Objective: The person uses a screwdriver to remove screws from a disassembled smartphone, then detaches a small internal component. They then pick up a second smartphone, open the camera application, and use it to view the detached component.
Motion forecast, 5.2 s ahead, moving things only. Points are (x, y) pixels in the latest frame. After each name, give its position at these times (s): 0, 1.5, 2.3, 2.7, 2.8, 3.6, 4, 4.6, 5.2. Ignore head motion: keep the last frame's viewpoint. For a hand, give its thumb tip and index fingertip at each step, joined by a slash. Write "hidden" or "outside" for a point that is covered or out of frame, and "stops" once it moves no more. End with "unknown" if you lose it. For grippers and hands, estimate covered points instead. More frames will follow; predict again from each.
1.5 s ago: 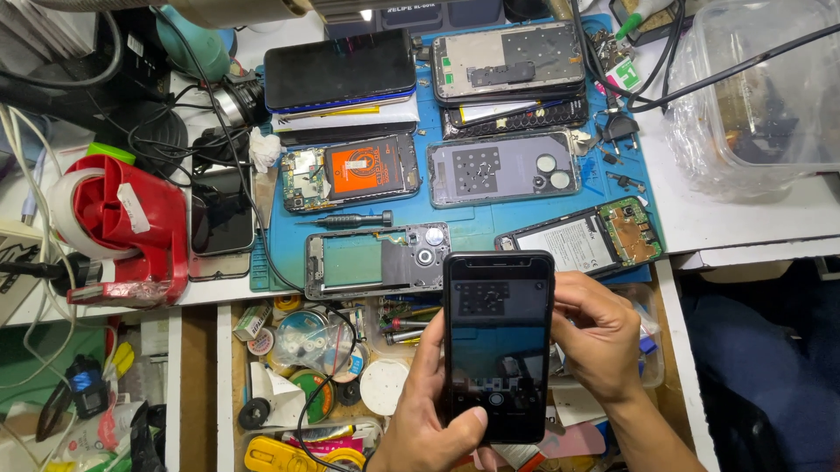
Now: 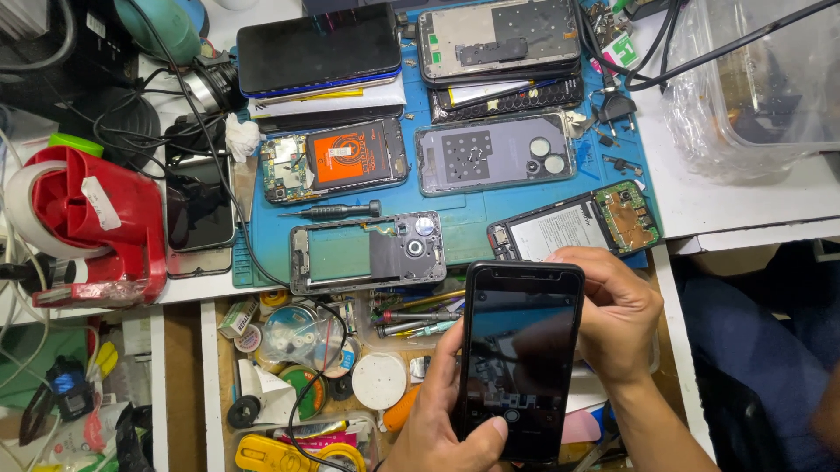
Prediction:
left hand: (499, 413)/(477, 313) (476, 393)/(471, 312) (483, 409)/(472, 309) (486, 410)/(470, 309) (487, 408)/(471, 309) (487, 401)/(472, 310) (488, 397)/(471, 312) (478, 398)/(473, 312) (479, 406)/(474, 311)
right hand: (549, 281)/(554, 271) (550, 277)/(554, 260) (549, 278)/(554, 261) (549, 278)/(554, 261) (549, 278)/(553, 261) (549, 281)/(553, 257) stops

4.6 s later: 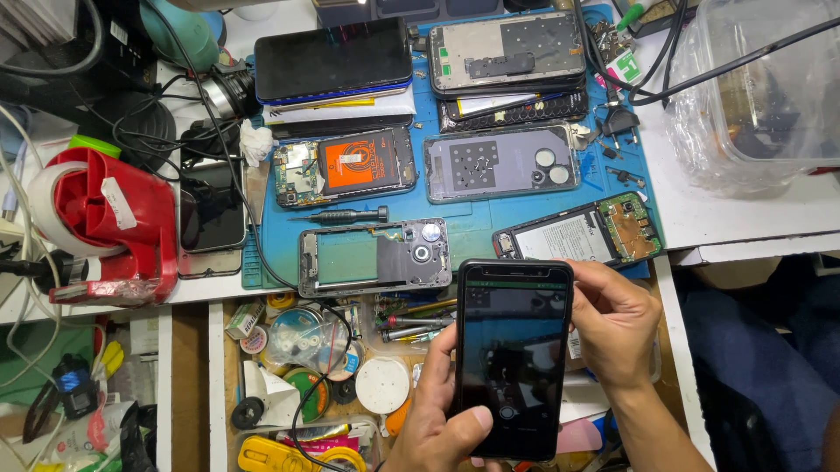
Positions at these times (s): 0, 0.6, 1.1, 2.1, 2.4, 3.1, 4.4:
black smartphone with lit screen: (511, 358) (509, 358) (509, 358) (507, 357) (488, 330) (525, 352) (514, 345)
left hand: (484, 402)/(478, 317) (484, 409)/(480, 316) (484, 411)/(479, 317) (484, 409)/(474, 317) (472, 396)/(452, 296) (547, 446)/(476, 301) (504, 404)/(477, 306)
right hand: (559, 285)/(559, 263) (563, 285)/(561, 262) (563, 284)/(560, 263) (565, 282)/(557, 270) (560, 273)/(549, 264) (541, 302)/(533, 304) (530, 303)/(524, 284)

